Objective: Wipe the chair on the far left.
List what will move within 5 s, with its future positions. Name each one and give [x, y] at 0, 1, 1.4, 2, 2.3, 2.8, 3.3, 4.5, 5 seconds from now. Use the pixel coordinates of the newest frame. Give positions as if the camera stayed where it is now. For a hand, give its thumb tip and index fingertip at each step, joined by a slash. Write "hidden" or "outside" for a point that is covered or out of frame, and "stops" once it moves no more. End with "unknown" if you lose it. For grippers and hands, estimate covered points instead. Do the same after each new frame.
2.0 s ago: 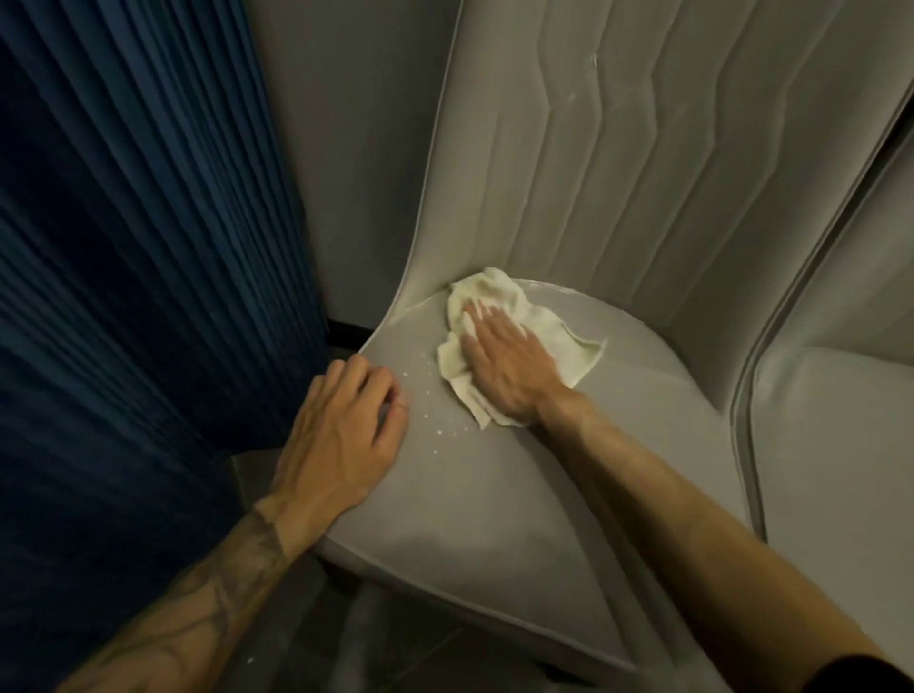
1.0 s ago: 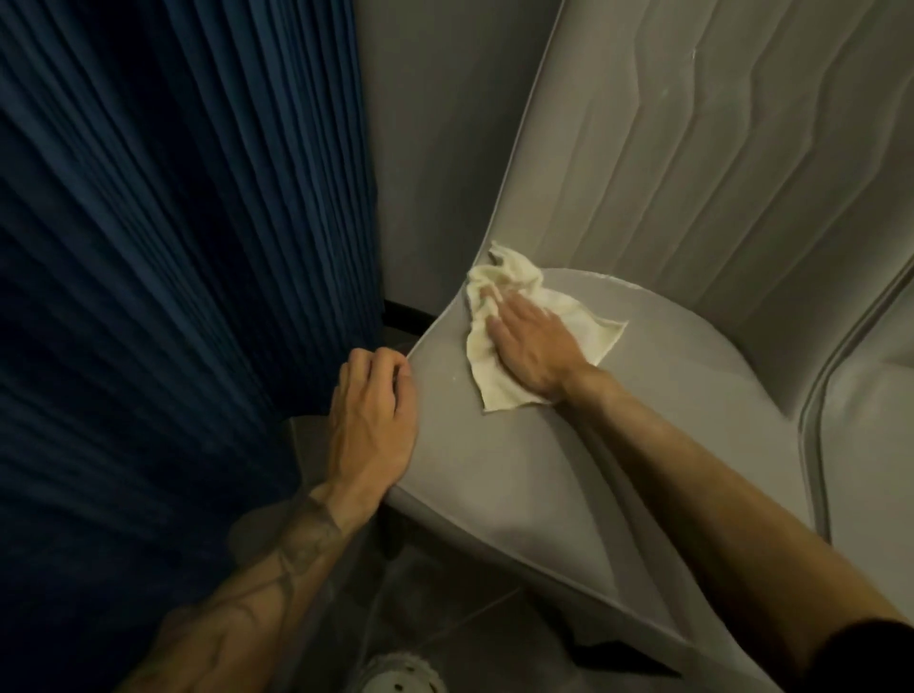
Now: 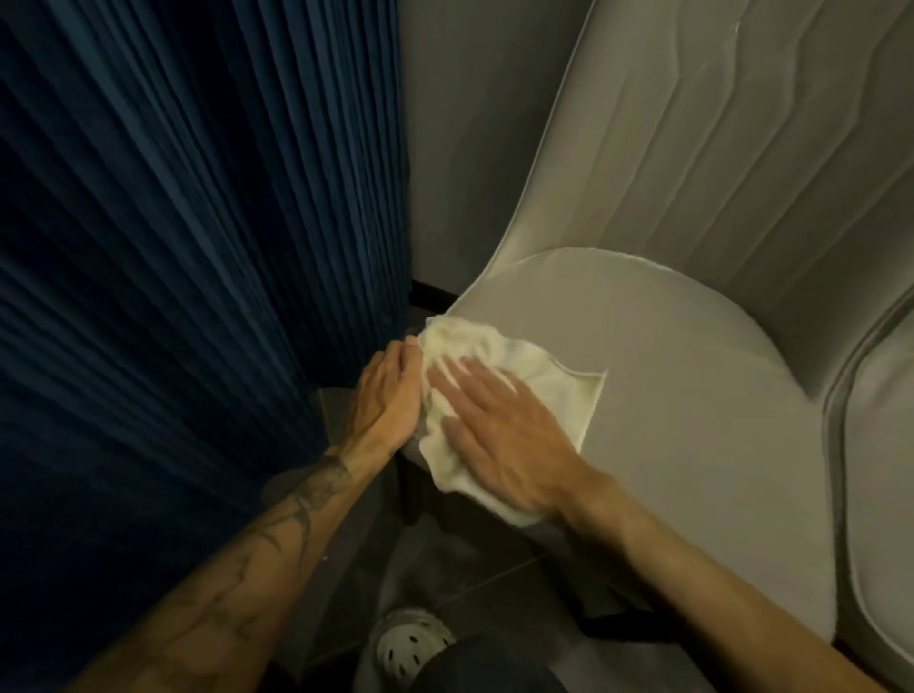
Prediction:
pale yellow rag: [503, 407] [535, 413] [703, 414] [718, 344] [665, 309] [656, 297] [612, 288] [649, 296] [549, 301]
left hand: [406, 337]/[420, 363] [426, 329]/[429, 357] [427, 331]/[424, 354] [500, 278]/[481, 267] [507, 280]/[488, 260] [505, 280]/[489, 256] [505, 281]/[487, 256] [502, 276]/[488, 258] [500, 273]/[492, 258]
right hand: [451, 415]/[436, 366] [483, 404]/[475, 356] [657, 388]/[657, 349] [701, 308]/[714, 295] [643, 278]/[644, 264] [643, 265]/[641, 258] [579, 256]/[576, 253] [627, 265]/[626, 256] [519, 282]/[510, 272]

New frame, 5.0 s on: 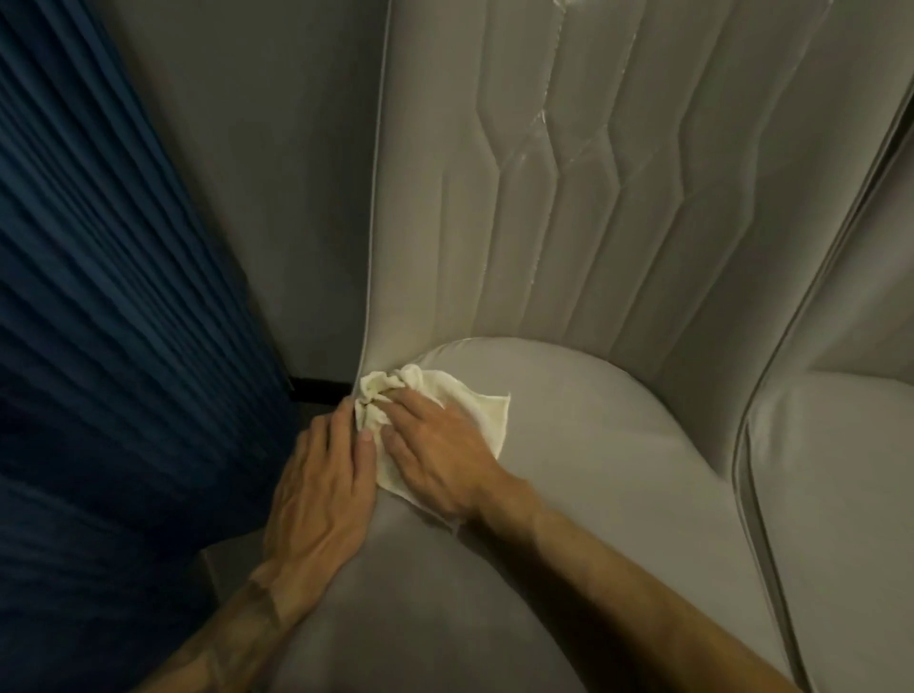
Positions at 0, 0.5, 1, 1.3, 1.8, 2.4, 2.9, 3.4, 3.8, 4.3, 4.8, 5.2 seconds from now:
pale yellow rag: [433, 433] [597, 318] [789, 29] [762, 72] [727, 85] outside outside [754, 16] [633, 238] [633, 204] [681, 73] outside
left hand: [362, 428]/[353, 395] [382, 420]/[359, 380] [449, 149]/[379, 75] [453, 105]/[409, 15] [450, 107]/[408, 22] [448, 110]/[406, 18] [449, 111]/[407, 17] [449, 110]/[407, 16] [448, 108]/[407, 20] stops
right hand: [389, 425]/[380, 405] [581, 302]/[591, 253] [739, 32]/outside [718, 77]/outside [692, 86]/outside outside outside [712, 35]/outside [609, 239]/[642, 181] [606, 204]/[651, 146] [634, 97]/[700, 19] outside

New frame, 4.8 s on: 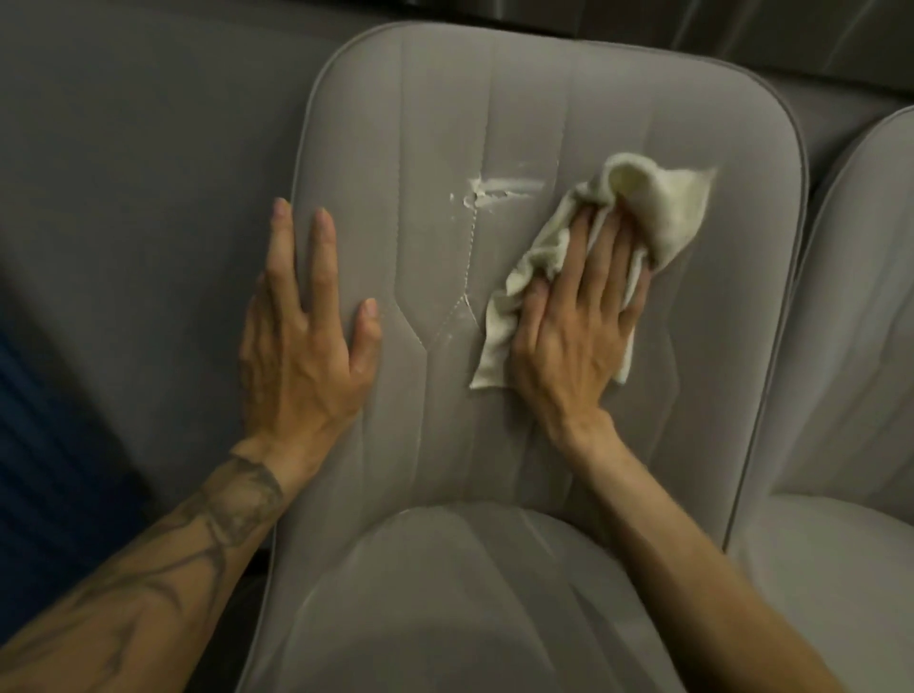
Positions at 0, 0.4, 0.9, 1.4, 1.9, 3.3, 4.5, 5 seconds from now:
pale yellow rag: [588, 257] [560, 160] [537, 159] [489, 213] [484, 157] [484, 304] [381, 305] [312, 274]
left hand: [362, 298]/[311, 217] [360, 298]/[310, 218] [361, 298]/[311, 217] [358, 298]/[311, 219] [351, 297]/[312, 220] [342, 287]/[311, 214] [316, 317]/[287, 239] [296, 438]/[282, 361]
right hand: [548, 275]/[598, 214] [528, 175]/[578, 104] [492, 186]/[536, 111] [448, 236]/[480, 161] [449, 175]/[487, 97] [471, 315]/[487, 254] [361, 330]/[356, 263] [297, 279]/[281, 225]

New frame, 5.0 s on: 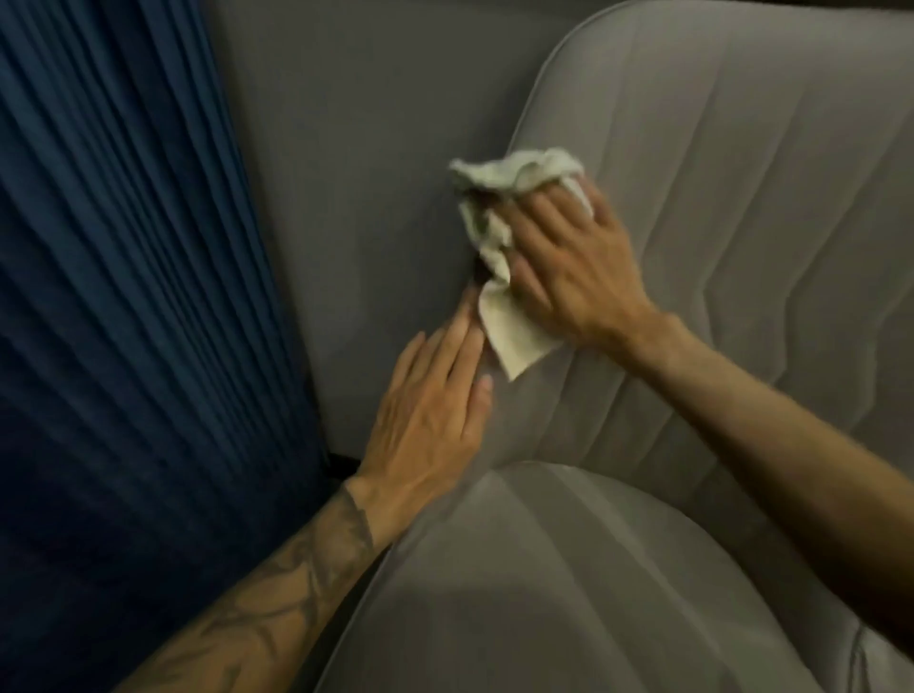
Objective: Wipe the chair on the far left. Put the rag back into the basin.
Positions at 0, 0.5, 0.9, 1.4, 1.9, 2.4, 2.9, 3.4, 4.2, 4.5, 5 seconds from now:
pale yellow rag: [517, 243] [443, 442] [400, 592] outside outside hidden hidden hidden hidden hidden hidden
left hand: [480, 377]/[476, 312] [400, 549]/[410, 493] [339, 672]/[339, 638] outside/[323, 663] outside unknown
right hand: [507, 245]/[499, 198] [426, 454]/[418, 442] [342, 647]/[337, 625] outside/[369, 684] outside unknown

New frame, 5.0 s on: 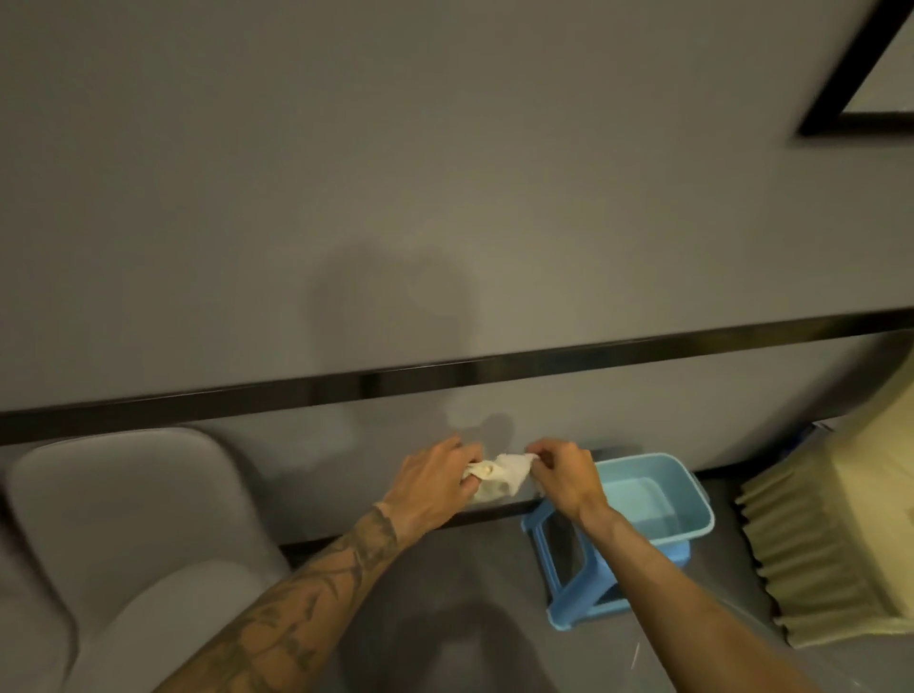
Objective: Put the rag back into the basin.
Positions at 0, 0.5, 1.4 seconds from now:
pale yellow rag: [500, 474] [647, 454] [609, 497]
left hand: [482, 471]/[478, 461] [641, 449]/[631, 443] [572, 514]/[564, 500]
right hand: [533, 465]/[525, 460] [655, 457]/[639, 440] [616, 520]/[604, 507]

